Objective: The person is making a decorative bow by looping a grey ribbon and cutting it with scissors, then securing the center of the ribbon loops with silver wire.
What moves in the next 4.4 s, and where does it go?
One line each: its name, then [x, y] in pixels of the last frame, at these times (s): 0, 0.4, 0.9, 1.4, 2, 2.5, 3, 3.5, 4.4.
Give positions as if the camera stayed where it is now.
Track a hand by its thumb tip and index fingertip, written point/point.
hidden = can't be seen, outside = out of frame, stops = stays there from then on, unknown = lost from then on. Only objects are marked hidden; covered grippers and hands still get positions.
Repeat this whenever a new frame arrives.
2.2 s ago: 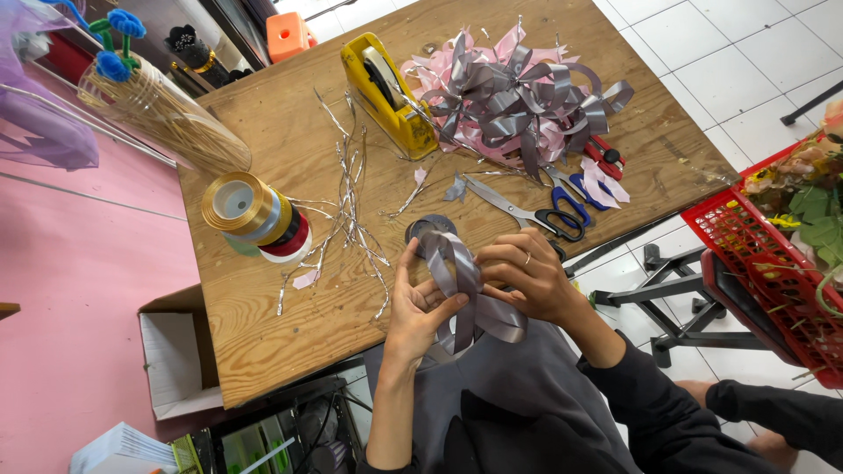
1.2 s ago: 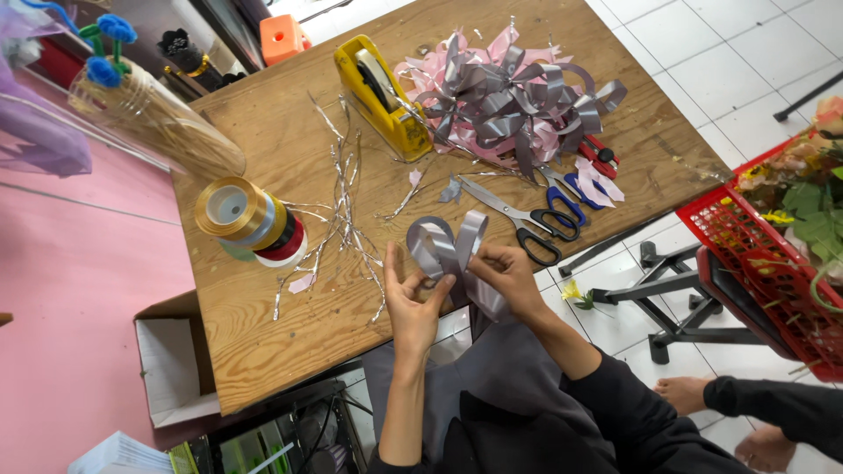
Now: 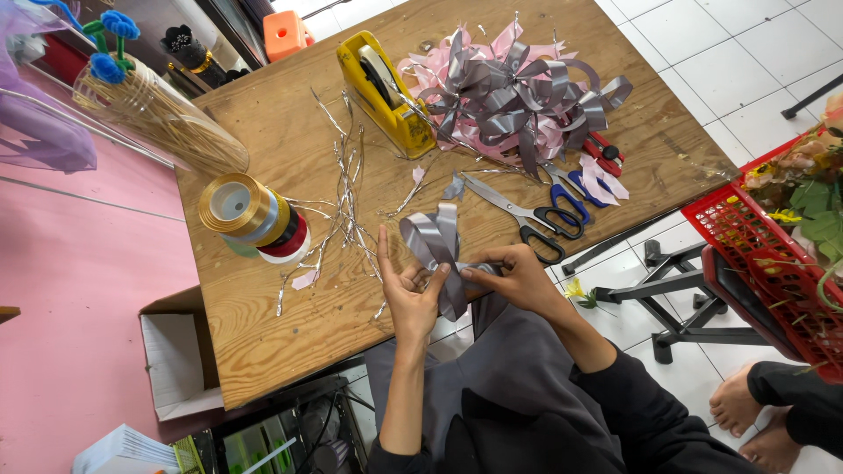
grey satin ribbon bow: [445, 263] [414, 265] [374, 306] [397, 298] [405, 299] [392, 324] [436, 302] [471, 271] [465, 267]
grey ribbon spool: [431, 236] [431, 236] [447, 244] [491, 243] stops
left hand: [448, 266]/[377, 226] [416, 270]/[372, 241] [370, 301]/[342, 249] [394, 291]/[351, 237] [402, 295]/[367, 250] [392, 315]/[350, 246] [441, 296]/[400, 234] [474, 278]/[412, 232] [465, 273]/[386, 240]
right hand: [461, 273]/[460, 266] [458, 321]/[457, 298] [500, 229]/[491, 226] [498, 227]/[494, 188] [457, 306]/[458, 310] [478, 268]/[476, 239] [508, 245]/[489, 236] [488, 265]/[488, 224] [472, 275]/[483, 223]

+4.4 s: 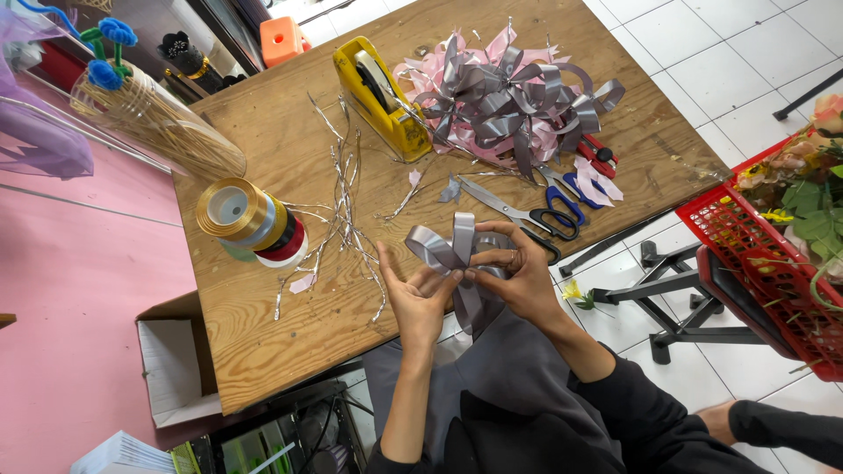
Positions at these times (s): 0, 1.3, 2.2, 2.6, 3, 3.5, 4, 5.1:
grey satin ribbon bow: [461, 269] [455, 269] [465, 278] [454, 271] [459, 269] [459, 277] [469, 277] [448, 252]
left hand: [462, 275]/[383, 243] [458, 274]/[417, 248] [468, 284]/[464, 273] [459, 277]/[460, 273] [462, 273]/[464, 266] [463, 280]/[464, 270] [469, 283]/[472, 278] [446, 250]/[451, 254]
right hand: [468, 276]/[479, 224] [459, 272]/[460, 268] [468, 285]/[467, 281] [462, 282]/[460, 280] [463, 276]/[462, 272] [461, 283]/[463, 277] [469, 269]/[476, 241] [430, 177]/[424, 172]

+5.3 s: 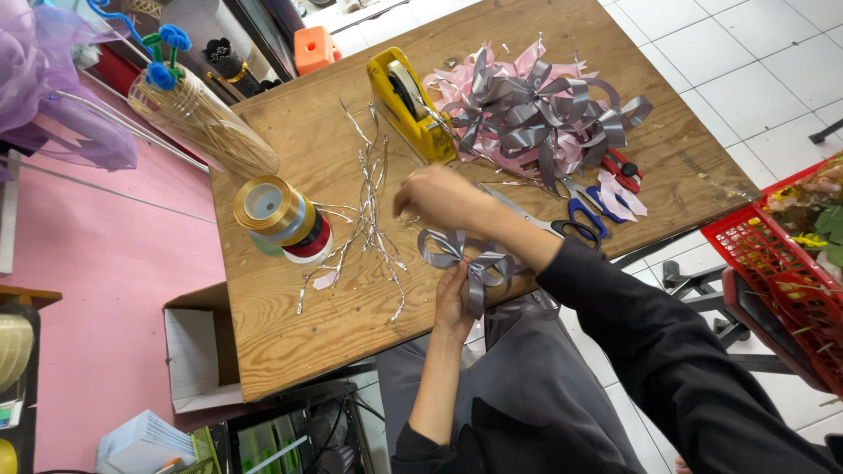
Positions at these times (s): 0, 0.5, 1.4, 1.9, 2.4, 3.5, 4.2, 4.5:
silver wire: [436, 118] [436, 118] [436, 118] [436, 118] [421, 119] [456, 268] [429, 254] [430, 257]
right hand: [409, 204]/[401, 213] [422, 203]/[427, 206] [418, 191]/[407, 186] [416, 186]/[413, 179] [423, 131]/[400, 106] [518, 227]/[508, 224] [510, 245]/[490, 239] [501, 243]/[501, 241]

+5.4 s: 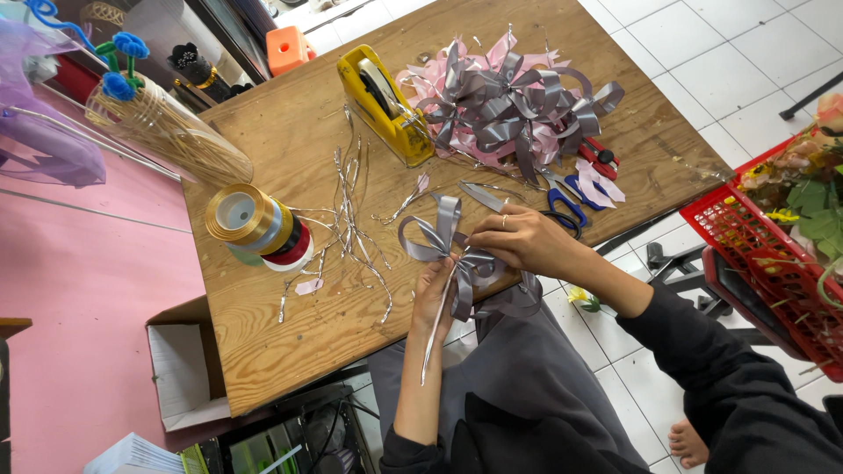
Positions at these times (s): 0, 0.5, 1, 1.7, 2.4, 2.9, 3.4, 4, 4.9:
grey satin ribbon bow: [454, 254] [456, 254] [462, 251] [457, 250] [459, 256] [457, 253] [466, 257] [471, 260] [473, 267]
silver wire: [439, 316] [469, 323] [452, 311] [444, 300] [433, 301] [431, 304] [429, 275] [437, 257] [440, 286]
left hand: [455, 258]/[455, 260] [461, 253]/[463, 253] [466, 245]/[472, 249] [462, 249]/[467, 244] [470, 260]/[465, 244] [465, 259]/[455, 239] [461, 267]/[455, 258] [405, 250]/[398, 250] [465, 265]/[463, 269]
right hand: [477, 246]/[470, 247] [462, 256]/[462, 244] [467, 253]/[471, 248] [464, 250]/[467, 255] [465, 259]/[468, 253] [460, 264]/[459, 253] [464, 256]/[465, 259] [477, 251]/[469, 259] [475, 264]/[466, 276]

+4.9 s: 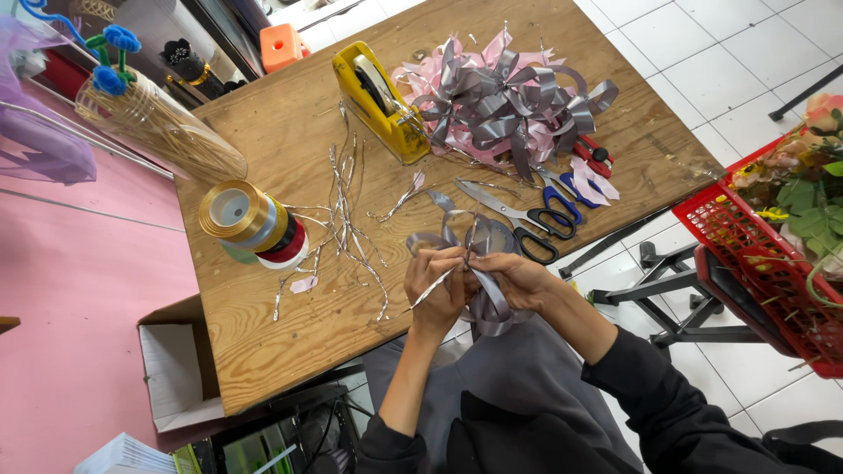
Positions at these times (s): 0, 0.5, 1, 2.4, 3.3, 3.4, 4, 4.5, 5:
grey satin ribbon bow: [469, 263] [477, 273] [476, 274] [448, 257] [440, 243] [442, 245] [470, 276] [476, 279] [431, 248]
silver wire: [436, 283] [437, 278] [448, 265] [412, 248] [410, 224] [411, 226] [455, 249] [453, 241] [452, 235]
left hand: [462, 261]/[460, 266] [455, 255]/[457, 253] [463, 250]/[455, 255] [433, 238]/[432, 239] [448, 246]/[439, 243] [448, 249]/[439, 244] [469, 285]/[463, 272] [471, 290]/[462, 282] [427, 257]/[418, 260]
right hand: [471, 261]/[462, 273] [459, 261]/[461, 261] [464, 249]/[462, 249] [444, 263]/[445, 260] [457, 267]/[451, 233] [465, 259]/[462, 227] [480, 230]/[463, 220] [443, 243]/[436, 242] [453, 241]/[454, 240]

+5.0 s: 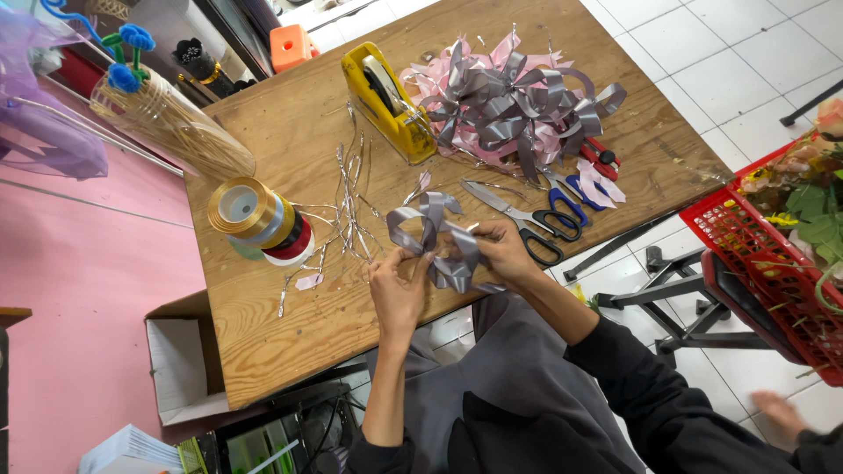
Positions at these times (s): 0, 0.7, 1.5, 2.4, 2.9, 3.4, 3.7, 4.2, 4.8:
grey satin ribbon bow: [436, 246] [443, 263] [429, 252] [434, 252] [458, 245] [456, 259] [453, 267] [424, 260] [452, 282]
silver wire: [457, 233] [432, 210] [443, 243] [453, 238] [462, 225] [471, 212] [468, 230] [459, 249] [455, 254]
left hand: [432, 255]/[423, 258] [449, 275]/[431, 258] [432, 255]/[413, 251] [433, 256]/[415, 244] [414, 251]/[376, 230] [467, 254]/[451, 237] [456, 248]/[450, 247] [433, 240]/[431, 240] [465, 261]/[461, 248]
right hand: [458, 239]/[459, 238] [445, 203]/[440, 213] [456, 263]/[464, 252] [475, 242]/[467, 237] [477, 244]/[470, 228] [465, 243]/[463, 231] [467, 242]/[472, 222] [482, 241]/[480, 235] [480, 245]/[457, 248]

